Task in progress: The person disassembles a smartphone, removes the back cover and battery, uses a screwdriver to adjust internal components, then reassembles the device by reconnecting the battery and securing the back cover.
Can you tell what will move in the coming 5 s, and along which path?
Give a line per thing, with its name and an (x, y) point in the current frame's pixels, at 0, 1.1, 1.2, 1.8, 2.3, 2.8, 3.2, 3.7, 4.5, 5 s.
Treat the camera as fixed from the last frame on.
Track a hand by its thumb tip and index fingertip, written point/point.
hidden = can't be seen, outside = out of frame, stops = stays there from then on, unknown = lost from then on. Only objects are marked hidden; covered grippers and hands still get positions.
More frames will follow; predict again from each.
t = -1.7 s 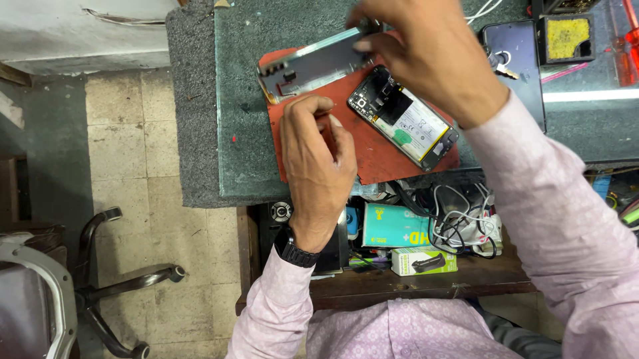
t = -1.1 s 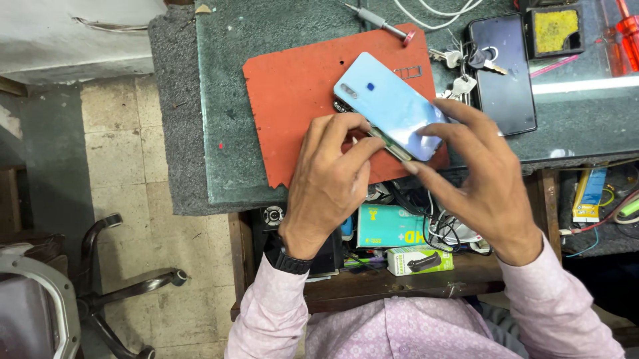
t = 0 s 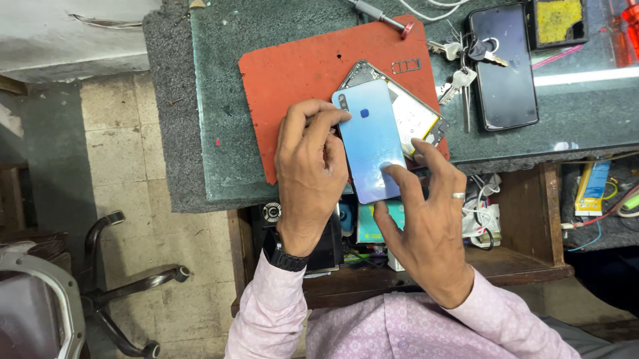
light blue phone back cover: (370, 142) (396, 114) (395, 114) (393, 112) (393, 107) (400, 131) (395, 145) (393, 149) (394, 161) (410, 155)
smartphone body with battery: (401, 110) hidden hidden hidden hidden (400, 127) (395, 141) (393, 143) (395, 147) (407, 146)
left hand: (326, 135)/(343, 116) (331, 128)/(332, 89) (331, 129)/(333, 91) (349, 135)/(349, 94) (366, 117)/(352, 76) (345, 129)/(348, 105) (338, 146)/(343, 132) (339, 146)/(342, 138) (388, 167)/(384, 151) (385, 165)/(381, 148)
right hand: (381, 204)/(388, 165) (409, 170)/(415, 127) (407, 171)/(412, 129) (405, 167)/(415, 127) (406, 162)/(422, 107) (430, 147)/(441, 114) (431, 146)/(438, 131) (431, 147)/(434, 131) (403, 160)/(409, 148) (422, 158)/(435, 141)

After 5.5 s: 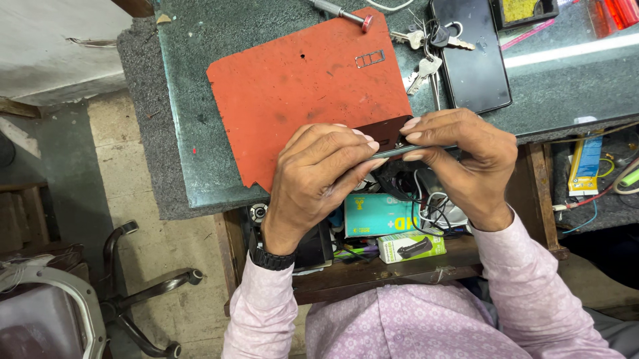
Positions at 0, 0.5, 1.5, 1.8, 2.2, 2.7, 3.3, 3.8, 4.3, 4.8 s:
light blue phone back cover: (391, 153) (392, 159) (344, 150) (344, 152) (348, 155) (360, 152) (373, 155) (383, 161) (387, 155) (369, 170)
smartphone body with battery: (384, 140) (382, 141) (344, 150) (344, 152) (348, 150) (357, 144) (367, 144) (367, 141) (371, 141) (362, 142)
left hand: (376, 165)/(371, 149) (371, 173)/(358, 143) (320, 165)/(303, 145) (334, 162)/(324, 147) (339, 162)/(326, 152) (338, 163)/(325, 153) (351, 164)/(338, 155) (371, 169)/(368, 155) (369, 164)/(361, 151) (376, 183)/(363, 105)
right hand: (407, 148)/(416, 136) (409, 144)/(415, 131) (388, 131)/(377, 116) (381, 139)/(368, 127) (366, 149)/(368, 143) (388, 144)/(394, 134) (407, 144)/(412, 134) (399, 154)/(404, 143) (417, 142)/(416, 133) (425, 136)/(404, 133)

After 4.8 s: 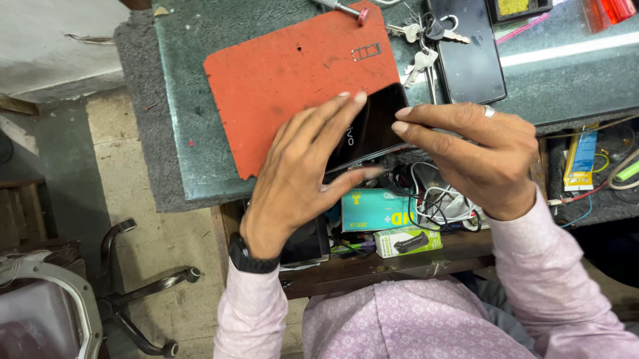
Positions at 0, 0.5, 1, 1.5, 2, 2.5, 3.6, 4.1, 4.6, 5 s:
light blue phone back cover: (364, 160) (349, 132) (332, 103) (335, 84) (274, 65) (296, 70) (320, 76) (337, 73) (337, 70) (344, 70)
smartphone body with battery: (357, 132) (316, 98) (327, 113) (324, 106) (274, 65) (296, 72) (316, 79) (332, 84) (330, 84) (341, 97)
small SIM card tray: (366, 52) (367, 51) (380, 66) (381, 75) (382, 69) stops
left hand: (372, 173)/(358, 94) (343, 131)/(311, 40) (340, 116)/(319, 95) (351, 124)/(318, 75) (289, 61)/(274, 13) (316, 47)/(225, 8) (358, 76)/(285, 29) (326, 79)/(305, 35) (347, 98)/(313, 43) (377, 120)/(327, 57)
right hand: (419, 125)/(399, 121) (377, 56)/(381, 41) (394, 60)/(390, 48) (387, 74)/(387, 65) (392, 73)/(391, 55) (360, 125)/(347, 96) (367, 141)/(367, 123) (357, 120)/(365, 103) (351, 92)/(358, 70) (362, 96)/(375, 71)

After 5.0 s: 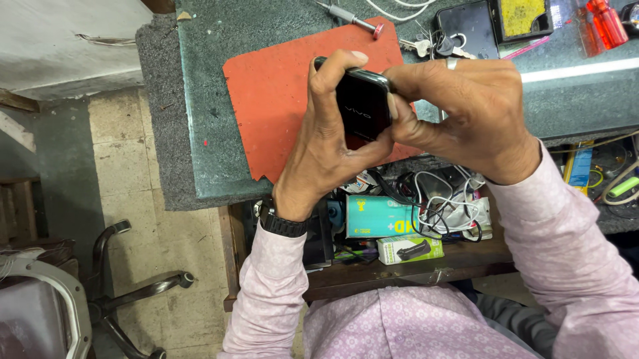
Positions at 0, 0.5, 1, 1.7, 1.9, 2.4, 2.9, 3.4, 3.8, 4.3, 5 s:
light blue phone back cover: (364, 80) (387, 91) (395, 99) (387, 86) (372, 85) (337, 82) (306, 80) (331, 88) (334, 87) (341, 86) (353, 81)
smartphone body with battery: (359, 105) (380, 114) (388, 119) (385, 116) (383, 116) (362, 47) (304, 86) (325, 94) (329, 94) (333, 96) (357, 108)
left hand: (389, 129)/(351, 66) (404, 130)/(383, 79) (411, 137)/(395, 79) (421, 146)/(371, 53) (423, 147)/(360, 50) (347, 76)/(275, 21) (312, 70)/(260, 31) (356, 91)/(296, 44) (364, 97)/(307, 51) (362, 101)/(324, 52) (393, 121)/(363, 69)
right hand: (381, 104)/(395, 82) (429, 119)/(422, 93) (436, 129)/(422, 108) (402, 114)/(432, 93) (401, 101)/(431, 88) (428, 14)/(432, 25) (365, 123)/(363, 110) (387, 144)/(376, 125) (386, 145)/(379, 128) (378, 136)/(377, 119) (384, 105)/(386, 79)

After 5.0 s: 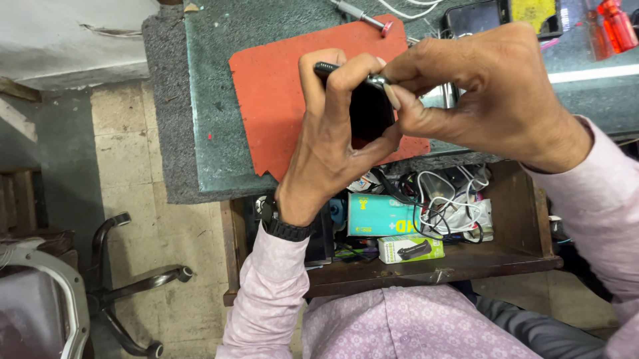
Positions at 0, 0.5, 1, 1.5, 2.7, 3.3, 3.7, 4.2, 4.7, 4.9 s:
light blue phone back cover: (359, 78) (400, 98) (415, 105) (406, 99) (335, 55) (348, 47) (387, 27) outside outside outside
smartphone body with battery: (363, 105) (394, 118) (405, 124) (402, 125) (325, 69) (325, 102) (338, 95) (339, 109) stops
silver precision screwdriver with red cap: (360, 15) (360, 15) (360, 15) (360, 15) (360, 15) (360, 15) (360, 15) (360, 15) (360, 15) outside
left hand: (398, 119)/(370, 65) (429, 141)/(369, 57) (428, 142)/(396, 70) (432, 144)/(391, 69) (353, 94)/(276, 27) (345, 87)/(296, 32) (311, 71)/(307, 32) (339, 105)/(299, 49) (332, 93)/(320, 66) (324, 86)/(322, 75)
right hand: (391, 101)/(392, 75) (456, 135)/(428, 104) (453, 139)/(444, 117) (417, 120)/(406, 93) (389, 110)/(379, 80) (394, 108)/(374, 82) (408, 86)/(419, 41) (436, 5)/outside unknown

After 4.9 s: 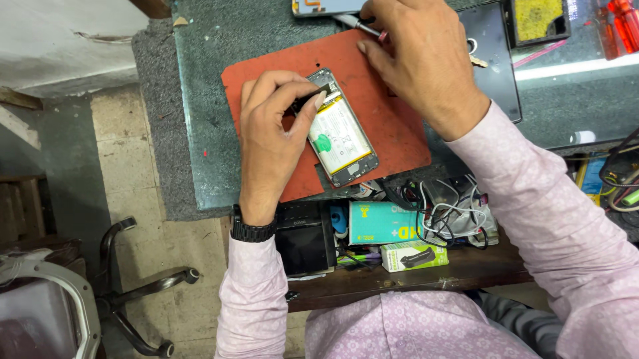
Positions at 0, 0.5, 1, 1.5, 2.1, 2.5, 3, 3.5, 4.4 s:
silver precision screwdriver with red cap: (357, 23) (341, 45) (305, 37) (319, 49) (302, 53) (295, 56) (305, 60) (315, 69) (329, 55)
left hand: (319, 103)/(316, 92) (316, 97)/(311, 92) (308, 93)/(306, 85) (313, 97)/(308, 83) (313, 96)/(309, 81) (309, 98)/(308, 78) (302, 108)/(308, 89) (304, 105)/(306, 93) (303, 107)/(305, 96)
right hand: (370, 44)/(377, 25) (381, 40)/(385, 34) (356, 60)/(360, 9) (360, 70)/(364, 15) (343, 79)/(340, 18) (347, 75)/(322, 35) (352, 60)/(321, 22) (345, 71)/(319, 40) (367, 63)/(361, 22)

